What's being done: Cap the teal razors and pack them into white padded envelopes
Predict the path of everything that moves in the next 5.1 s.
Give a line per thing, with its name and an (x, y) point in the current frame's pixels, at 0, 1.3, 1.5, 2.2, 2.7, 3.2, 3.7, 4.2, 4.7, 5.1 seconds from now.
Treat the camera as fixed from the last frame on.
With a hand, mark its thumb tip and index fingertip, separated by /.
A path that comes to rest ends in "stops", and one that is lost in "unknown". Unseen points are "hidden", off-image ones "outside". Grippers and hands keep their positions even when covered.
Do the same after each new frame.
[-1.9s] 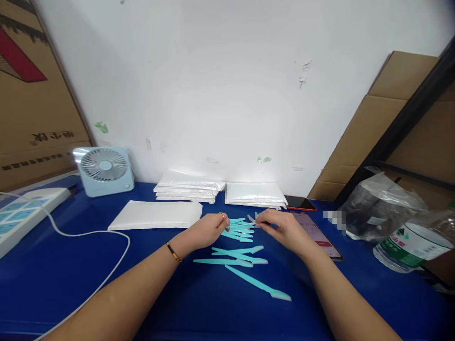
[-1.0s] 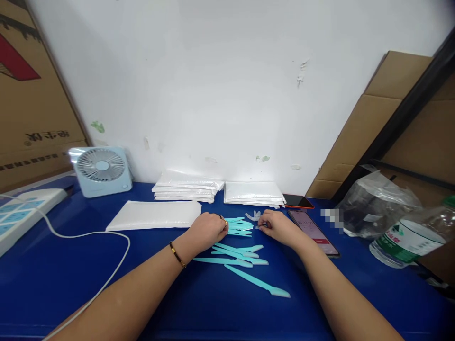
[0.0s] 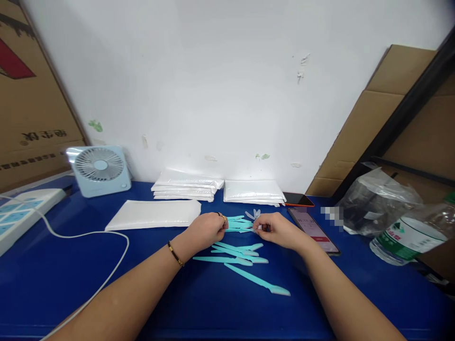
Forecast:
clear razor cap: hidden hidden hidden hidden hidden (266, 218) (259, 230) (250, 232) hidden hidden
clear razor cap: hidden hidden hidden hidden hidden hidden hidden hidden (252, 215) (262, 228)
left hand: (222, 230)/(224, 232) (224, 228)/(221, 234) (227, 229)/(223, 235) (227, 229)/(226, 234) (229, 235)/(228, 237) (233, 233)/(234, 232) (237, 243)/(239, 234) (241, 247)/(244, 238) (235, 238)/(239, 228) unknown
right hand: (259, 231)/(254, 233) (265, 234)/(263, 234) (262, 235)/(261, 234) (258, 235)/(258, 234) (256, 238)/(256, 236) (269, 219)/(266, 219) (264, 230)/(261, 229) (255, 232)/(254, 233) (254, 217)/(252, 216) (268, 227)/(267, 227)

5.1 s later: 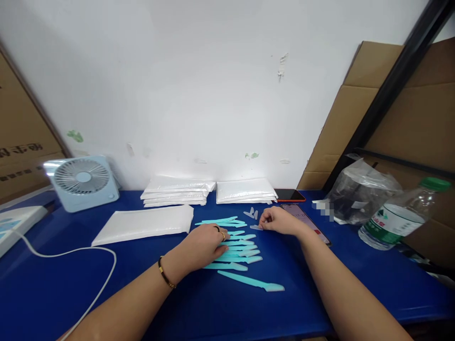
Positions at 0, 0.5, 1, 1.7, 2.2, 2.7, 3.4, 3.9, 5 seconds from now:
clear razor cap: (255, 227) (247, 230) (243, 234) hidden hidden hidden hidden hidden hidden
clear razor cap: hidden hidden hidden (254, 221) (251, 223) (241, 228) hidden hidden hidden
clear razor cap: hidden hidden hidden hidden hidden hidden (254, 218) (243, 224) (238, 222)
right hand: (261, 226)/(260, 226) (254, 229)/(252, 229) (251, 230)/(249, 232) (260, 220)/(253, 219) (256, 223)/(254, 224) (249, 225)/(246, 226) (258, 219)/(257, 219) (249, 224)/(248, 226) (245, 219)/(244, 221)

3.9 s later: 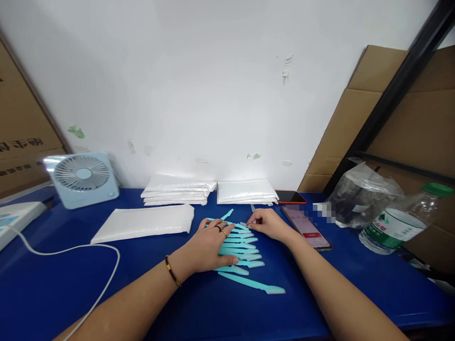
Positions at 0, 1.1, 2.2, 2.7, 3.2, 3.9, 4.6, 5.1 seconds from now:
bunch of teal razors: (240, 247) (240, 247) (240, 247) (240, 247) (240, 247) (246, 283) (257, 282) (265, 250)
clear razor cap: (253, 207) hidden (255, 215) (243, 217) (239, 220) hidden hidden hidden
left hand: (239, 263)/(238, 226) (237, 257)/(233, 225) (229, 233)/(227, 216) (232, 237)/(231, 221) (234, 246)/(236, 220) (242, 289)/(238, 246) (234, 274)/(237, 261) (241, 254)/(242, 243)
right hand: (251, 225)/(249, 227) (246, 219)/(245, 222) (258, 216)/(256, 215) (251, 217)/(246, 217) (247, 219)/(242, 219) (248, 300)/(242, 247) (256, 276)/(245, 263) (283, 217)/(271, 215)

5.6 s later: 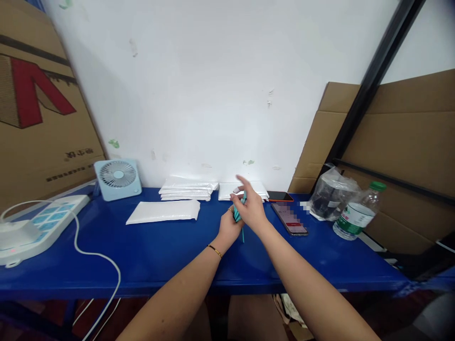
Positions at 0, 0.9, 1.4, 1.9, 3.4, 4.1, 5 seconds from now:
bunch of teal razors: (238, 210) (239, 203) (236, 206) (235, 208) (255, 202) (257, 196) (267, 196)
white padded envelope: (164, 211) (164, 211) (164, 211) (164, 211) (164, 211) (189, 202) (222, 213)
left hand: (246, 218)/(243, 206) (244, 210)/(244, 208) (243, 217)/(244, 219) (244, 223)/(244, 219) (253, 233)/(250, 234) (199, 196)/(201, 190) (228, 220)/(235, 201)
right hand: (234, 194)/(234, 182) (232, 202)/(231, 192) (232, 198)/(228, 183) (227, 200)/(232, 199) (249, 203)/(252, 216) (248, 194)/(244, 192) (263, 187)/(258, 188)

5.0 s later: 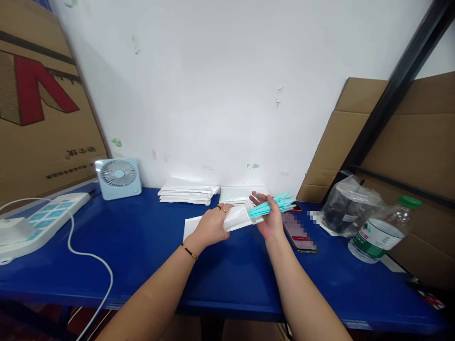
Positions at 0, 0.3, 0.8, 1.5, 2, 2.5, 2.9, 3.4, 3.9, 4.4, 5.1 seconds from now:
bunch of teal razors: (270, 207) (259, 209) (246, 210) (242, 232) (240, 234) (249, 239) (248, 240) (245, 239) (238, 245) (231, 246) (231, 243)
white padded envelope: (219, 222) (212, 230) (203, 235) (200, 235) (200, 235) (204, 234) (205, 234) (207, 230) (208, 226) (204, 226) (201, 227)
left hand: (225, 231)/(234, 209) (233, 230)/(238, 212) (231, 226)/(231, 219) (212, 255)/(210, 215) (206, 252)/(201, 217) (208, 255)/(207, 218) (208, 253)/(207, 217) unknown
right hand: (267, 196)/(261, 196) (247, 202)/(242, 196) (233, 208)/(229, 203) (257, 205)/(248, 209) (244, 247)/(238, 213) (252, 249)/(249, 232) (250, 244)/(250, 232) (244, 236)/(244, 229) (246, 247)/(244, 241) (234, 253)/(232, 252) (232, 249)/(227, 237)

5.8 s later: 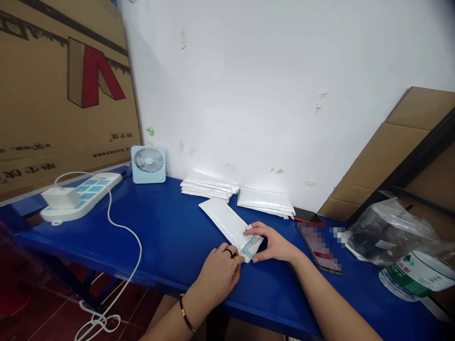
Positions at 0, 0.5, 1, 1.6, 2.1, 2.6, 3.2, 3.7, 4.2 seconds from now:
white padded envelope: (229, 225) (228, 225) (229, 228) (231, 224) (225, 222) (231, 188) (211, 176) stops
white padded envelope: (265, 199) (265, 199) (265, 199) (265, 199) (265, 199) (265, 199) (265, 199) (264, 195) (258, 205)
left hand: (240, 264)/(243, 264) (239, 263)/(244, 265) (243, 274)/(241, 257) (233, 247)/(230, 253) (230, 242)/(226, 248) (203, 210)/(207, 218) (211, 214)/(213, 222) (218, 219)/(219, 225) (253, 228)/(259, 224)
right hand: (252, 260)/(244, 235) (252, 242)/(249, 232) (249, 254)/(246, 240) (250, 242)/(249, 242) (236, 257)/(231, 242) (256, 193)/(257, 197) (244, 178)/(248, 177) (285, 192)/(289, 194) (280, 196)/(286, 196)

